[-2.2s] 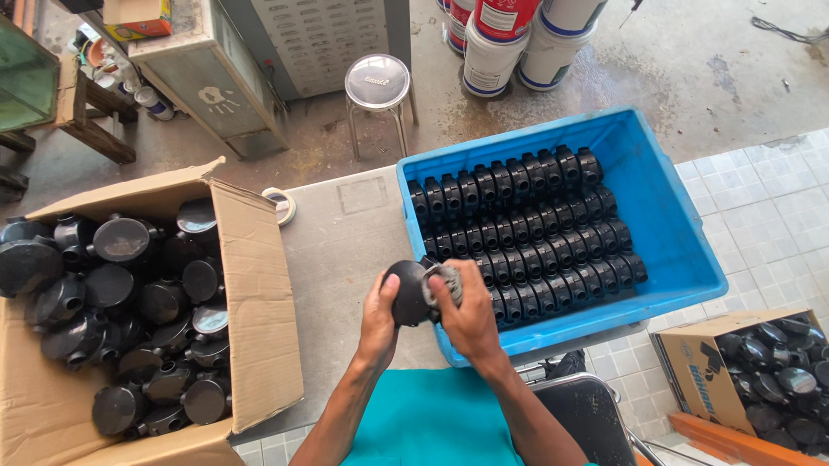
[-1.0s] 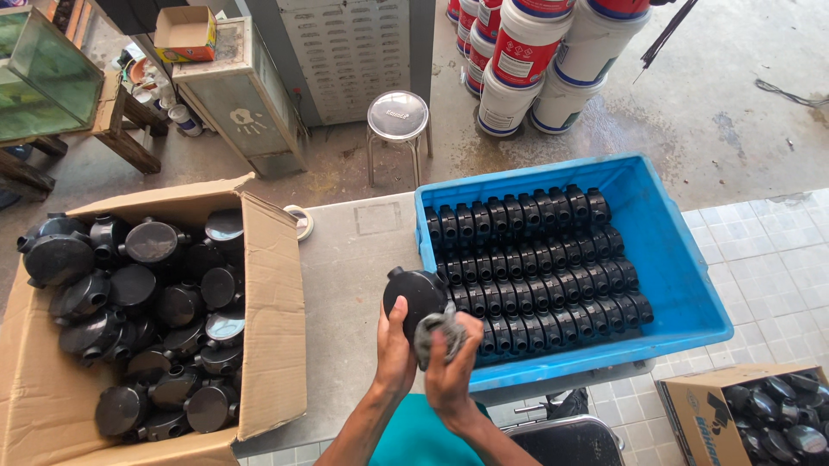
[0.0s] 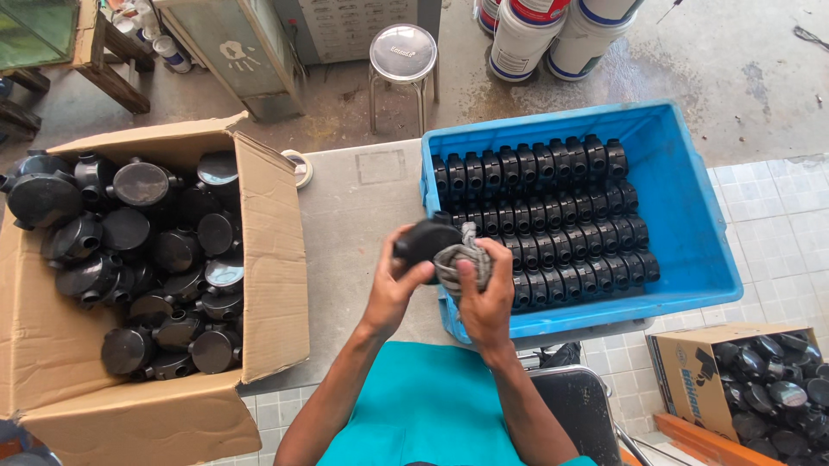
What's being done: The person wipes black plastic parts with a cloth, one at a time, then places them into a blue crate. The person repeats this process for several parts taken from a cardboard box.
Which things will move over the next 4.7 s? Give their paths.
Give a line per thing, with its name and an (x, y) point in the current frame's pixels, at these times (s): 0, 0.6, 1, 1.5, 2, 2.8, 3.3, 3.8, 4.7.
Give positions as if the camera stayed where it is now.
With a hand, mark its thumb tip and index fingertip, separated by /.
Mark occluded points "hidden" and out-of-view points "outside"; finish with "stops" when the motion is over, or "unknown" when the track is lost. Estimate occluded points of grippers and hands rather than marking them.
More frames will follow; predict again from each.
black round plastic junction box: (427, 243) (434, 250) (431, 242) (423, 239) (403, 237) (432, 245) (433, 266) (443, 281) (415, 282)
black round plastic lid: (426, 239) (430, 251) (425, 242) (412, 241) (400, 240) (436, 246) (429, 266) (439, 278) (378, 244)
gray checked cloth: (461, 264) (464, 281) (441, 281) (435, 264) (421, 251) (459, 294) (461, 314) (449, 332) (462, 311)
left hand: (438, 275)/(416, 234) (423, 259)/(413, 238) (411, 255)/(428, 241) (405, 255)/(424, 227) (379, 230)/(439, 226) (442, 288)/(419, 218) (440, 308)/(431, 227) (447, 315)/(452, 255) (357, 226)/(398, 215)
right hand: (463, 266)/(478, 250) (481, 254)/(470, 244) (429, 279)/(451, 245) (417, 277)/(433, 242) (399, 282)/(403, 254) (453, 266)/(444, 247) (460, 293)/(432, 262) (456, 298)/(425, 274) (455, 290)/(449, 277)

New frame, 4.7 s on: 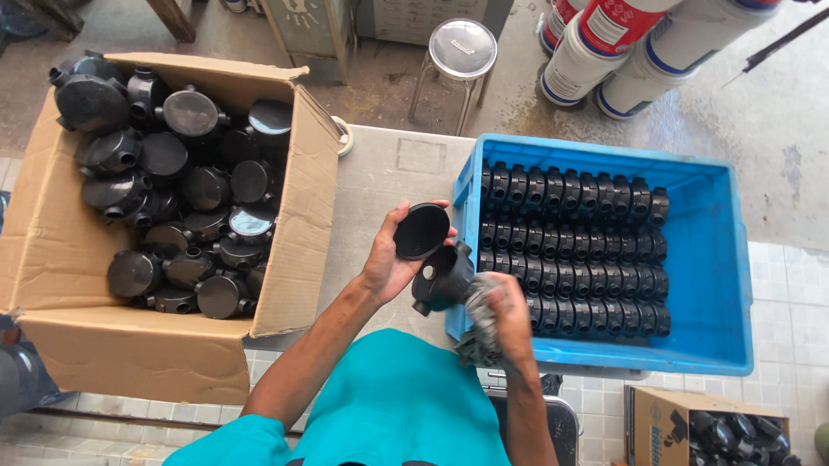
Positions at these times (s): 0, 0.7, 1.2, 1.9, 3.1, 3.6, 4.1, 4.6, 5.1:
black round plastic junction box: (443, 278) (444, 306) (462, 312) (444, 285) (442, 289) (441, 286) (436, 284) (411, 273) (420, 275)
black round plastic lid: (421, 232) (435, 237) (448, 246) (449, 240) (444, 226) (448, 224) (440, 223) (396, 214) (401, 216)
gray checked cloth: (483, 318) (441, 257) (455, 267) (480, 328) (447, 275) (443, 271) (437, 287) (494, 284) (451, 289)
left hand: (406, 209)/(447, 208) (422, 224)/(458, 223) (435, 229)/(469, 227) (446, 244)/(464, 213) (423, 232)/(467, 250) (429, 224)/(471, 245) (418, 225)/(460, 248) (355, 214)/(418, 223) (360, 220)/(428, 225)
right hand: (483, 297)/(476, 282) (432, 271)/(437, 251) (456, 273)/(457, 255) (465, 293)/(459, 290) (444, 288)/(446, 263) (439, 285)/(445, 269) (429, 301)/(431, 282) (493, 295)/(499, 274) (459, 310)/(462, 278)

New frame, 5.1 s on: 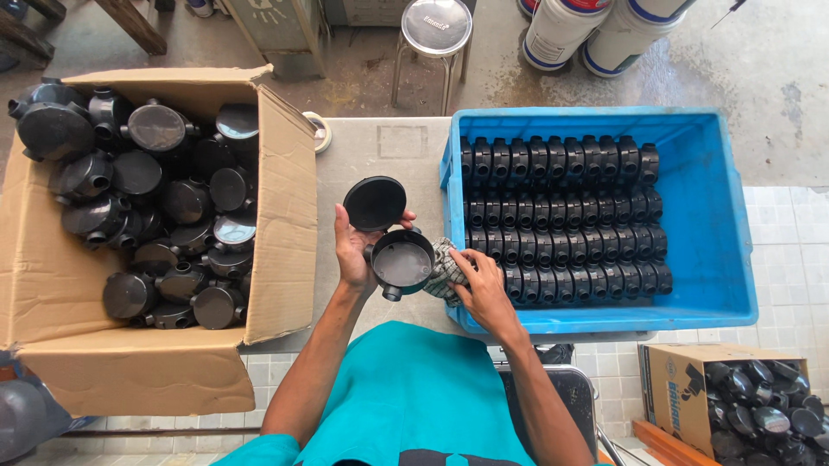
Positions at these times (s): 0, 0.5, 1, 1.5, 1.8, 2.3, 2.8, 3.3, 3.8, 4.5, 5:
black round plastic junction box: (402, 261) (427, 259) (449, 263) (456, 260) (468, 253) (461, 247) (466, 258) (572, 224) (674, 197) (659, 158) (661, 156)
black round plastic lid: (374, 203) (404, 208) (443, 238) (456, 257) (470, 252) (466, 248) (473, 261) (585, 227) hidden hidden hidden
gray checked cloth: (446, 271) (427, 264) (408, 257) stops
left hand: (333, 213)/(404, 210) (367, 222)/(429, 214) (429, 252)/(451, 219) (450, 299)/(452, 223) (455, 286)/(442, 233) (451, 290)/(439, 241) (456, 292)/(451, 251) (561, 253)/(553, 218) (650, 227)/(661, 204) (631, 213)/(635, 189) (645, 210)/(642, 179)
right hand: (452, 291)/(451, 258) (462, 269)/(442, 255) (480, 259)/(447, 249) (477, 274)/(463, 255) (481, 270)/(476, 246) (491, 256)/(483, 233) (492, 273)/(491, 250) (590, 248)/(598, 232) (664, 207)/(689, 206) (654, 166)/(674, 163) (655, 170)/(671, 168)

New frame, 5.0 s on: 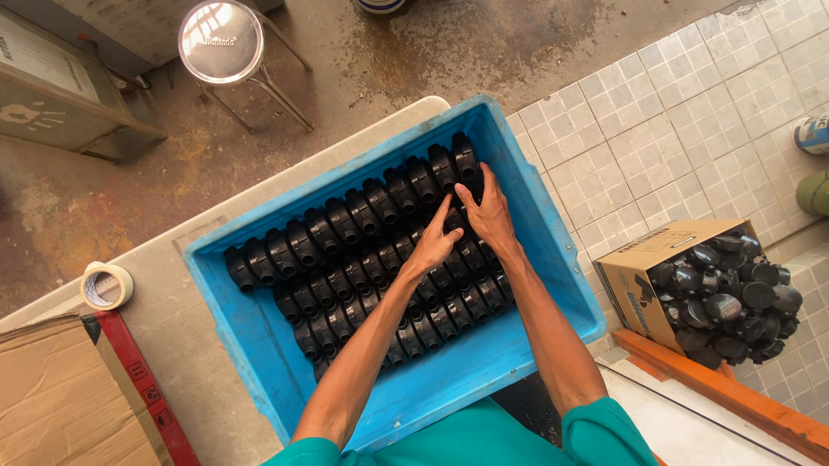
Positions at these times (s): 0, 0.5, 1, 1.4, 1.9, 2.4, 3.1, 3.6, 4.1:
left hand: (466, 236)/(456, 193) (465, 245)/(456, 198) (447, 270)/(446, 231) (344, 387)/(352, 359) outside outside outside outside outside
right hand: (456, 189)/(482, 166) (453, 192)/(483, 164) (466, 210)/(494, 180) (385, 343)/(385, 313) outside outside/(50, 463) outside/(54, 460) outside (272, 395)/(268, 379)

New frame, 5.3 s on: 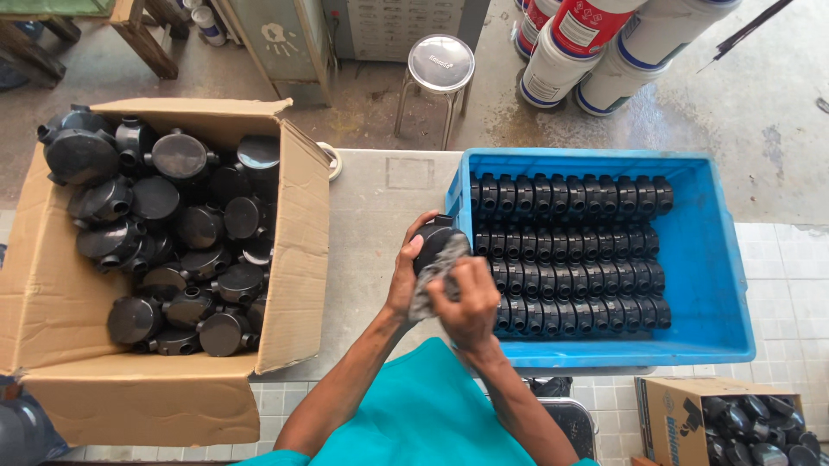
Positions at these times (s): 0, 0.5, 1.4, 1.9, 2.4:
gray checked cloth: (438, 276) (475, 273) (499, 267) (489, 295) (491, 283)
black round plastic junction box: (439, 246) (457, 264) (442, 262) (440, 271) (451, 280)
left hand: (420, 244)/(437, 216) (462, 292)/(450, 231) (457, 292)/(418, 204) (454, 305)/(434, 221) (439, 278)/(463, 252)
right hand: (441, 281)/(449, 288) (491, 256)/(488, 259) (508, 252)/(513, 238) (471, 276)/(465, 285) (481, 267)/(479, 271)

